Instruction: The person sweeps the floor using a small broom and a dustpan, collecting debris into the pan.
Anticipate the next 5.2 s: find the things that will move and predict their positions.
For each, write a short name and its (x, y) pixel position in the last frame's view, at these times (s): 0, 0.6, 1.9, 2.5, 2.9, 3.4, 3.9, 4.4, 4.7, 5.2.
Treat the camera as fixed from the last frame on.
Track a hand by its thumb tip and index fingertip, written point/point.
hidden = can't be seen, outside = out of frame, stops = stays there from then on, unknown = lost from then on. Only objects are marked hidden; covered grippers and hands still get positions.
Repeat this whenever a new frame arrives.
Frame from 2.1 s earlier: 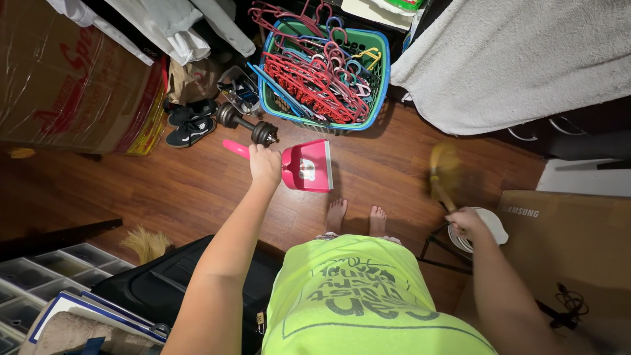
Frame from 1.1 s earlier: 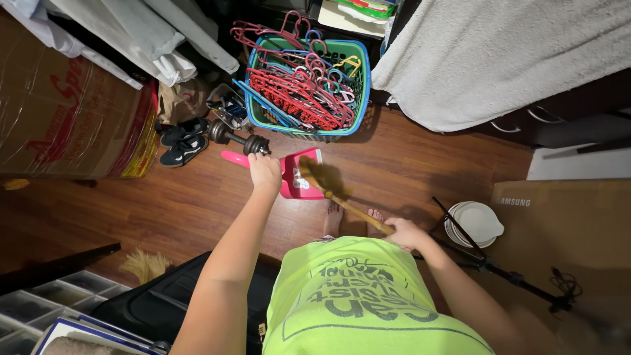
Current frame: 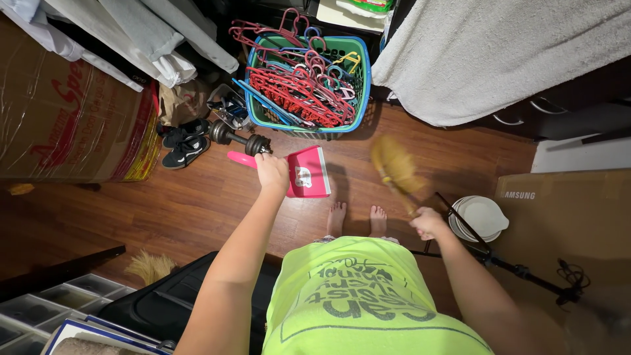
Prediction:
small straw broom with wooden handle: (394, 180) (336, 194) (375, 184) (345, 192) (417, 180) (412, 180) (348, 190) (378, 183) (430, 200) (406, 199)
left hand: (279, 165)/(278, 168) (279, 165)/(278, 167) (279, 169)/(278, 170) (282, 171)/(279, 172) (282, 173)/(278, 174) (282, 171)/(280, 172) (281, 170)/(279, 172) (269, 170)/(270, 168) stops
right hand: (411, 225)/(412, 212) (385, 240)/(385, 220) (408, 236)/(405, 219) (426, 240)/(420, 222) (479, 228)/(480, 214) (435, 226)/(436, 215) (388, 237)/(383, 221) (437, 250)/(436, 236) (455, 255)/(459, 247) (415, 250)/(418, 239)

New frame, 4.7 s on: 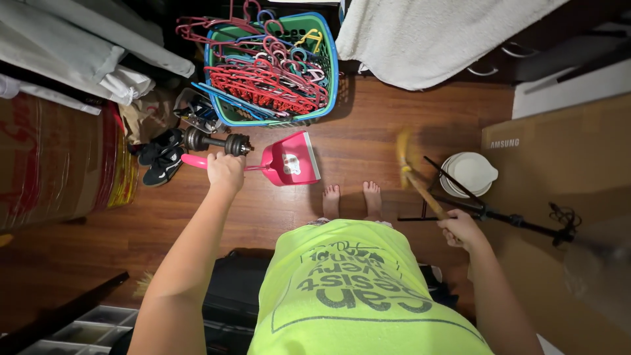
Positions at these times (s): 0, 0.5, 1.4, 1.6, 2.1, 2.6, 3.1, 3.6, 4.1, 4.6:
pink long-handled dustpan: (282, 161) (283, 162) (281, 171) (283, 173) (279, 173) (268, 171) stops
small straw broom with wooden handle: (409, 174) (386, 177) (362, 186) (409, 186) (374, 186) (301, 190) (381, 191) (381, 188) (314, 186) (372, 183)
left hand: (237, 170)/(238, 167) (239, 169)/(240, 165) (249, 164)/(249, 164) (251, 166)/(250, 166) stops
right hand: (440, 224)/(444, 216) (402, 225)/(404, 214) (434, 247)/(430, 230) (450, 240)/(451, 231) (404, 234)/(406, 221) (358, 234)/(356, 219) (447, 247)/(447, 236) (403, 232)/(405, 228) (364, 232)/(362, 219) (440, 246)/(440, 231)

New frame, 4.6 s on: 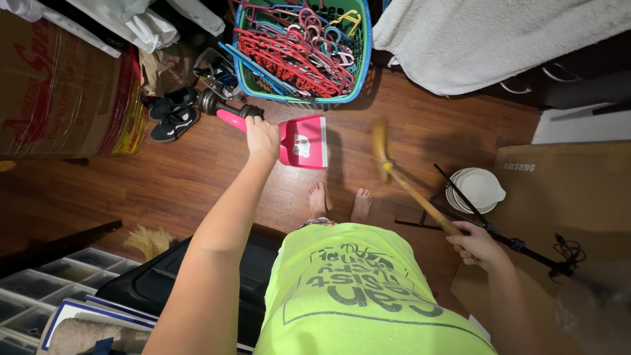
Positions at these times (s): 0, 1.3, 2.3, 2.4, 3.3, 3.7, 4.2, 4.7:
small straw broom with wooden handle: (390, 169) (343, 163) (383, 168) (369, 166) (407, 173) (408, 171) (333, 166) (373, 155)
left hand: (272, 134)/(270, 134) (272, 131)/(270, 130) (271, 130)/(270, 130) (272, 130)/(270, 130) (273, 131)/(272, 130) (274, 132)/(273, 132) (270, 131)/(269, 131) (235, 148)/(239, 145)
right hand: (450, 241)/(451, 227) (408, 234)/(407, 218) (394, 223)/(397, 211) (387, 221)/(389, 210) (453, 237)/(454, 226) (418, 215)/(423, 208) (371, 215)/(371, 199) (447, 209)/(444, 194)

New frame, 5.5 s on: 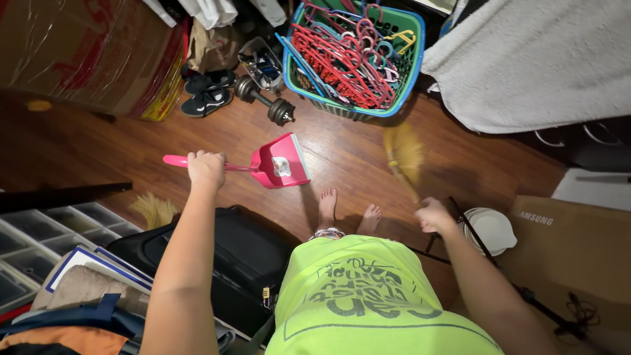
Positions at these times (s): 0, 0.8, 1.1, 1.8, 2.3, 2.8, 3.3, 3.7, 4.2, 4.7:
small straw broom with wooden handle: (402, 166) (324, 180) (396, 183) (362, 172) (300, 178) (377, 180) (409, 181) (346, 174) (303, 177) (407, 182)
left hand: (218, 168)/(221, 165) (226, 167)/(227, 166) (232, 164)/(232, 163) stops
right hand: (418, 216)/(421, 202) (400, 232)/(396, 212) (471, 240)/(465, 225) (383, 217)/(387, 209) (352, 219)/(351, 207) (450, 229)/(448, 218) (412, 210)/(417, 207) (363, 216)/(363, 206) (369, 219)/(365, 207) (459, 237)/(460, 223)

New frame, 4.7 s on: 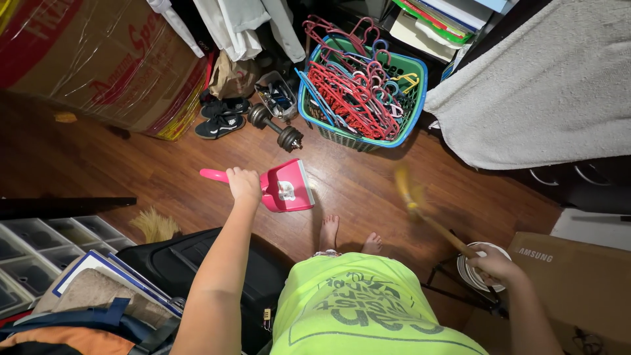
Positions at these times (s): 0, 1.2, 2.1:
pink long-handled dustpan: (278, 186) (271, 186) (329, 180)
small straw broom with wooden handle: (417, 208) (307, 202) (420, 212)
left hand: (253, 180)/(252, 181) (249, 182)/(248, 182) (300, 171)/(299, 173)
right hand: (470, 264)/(469, 250) (354, 242)/(349, 227) (446, 273)/(448, 266)

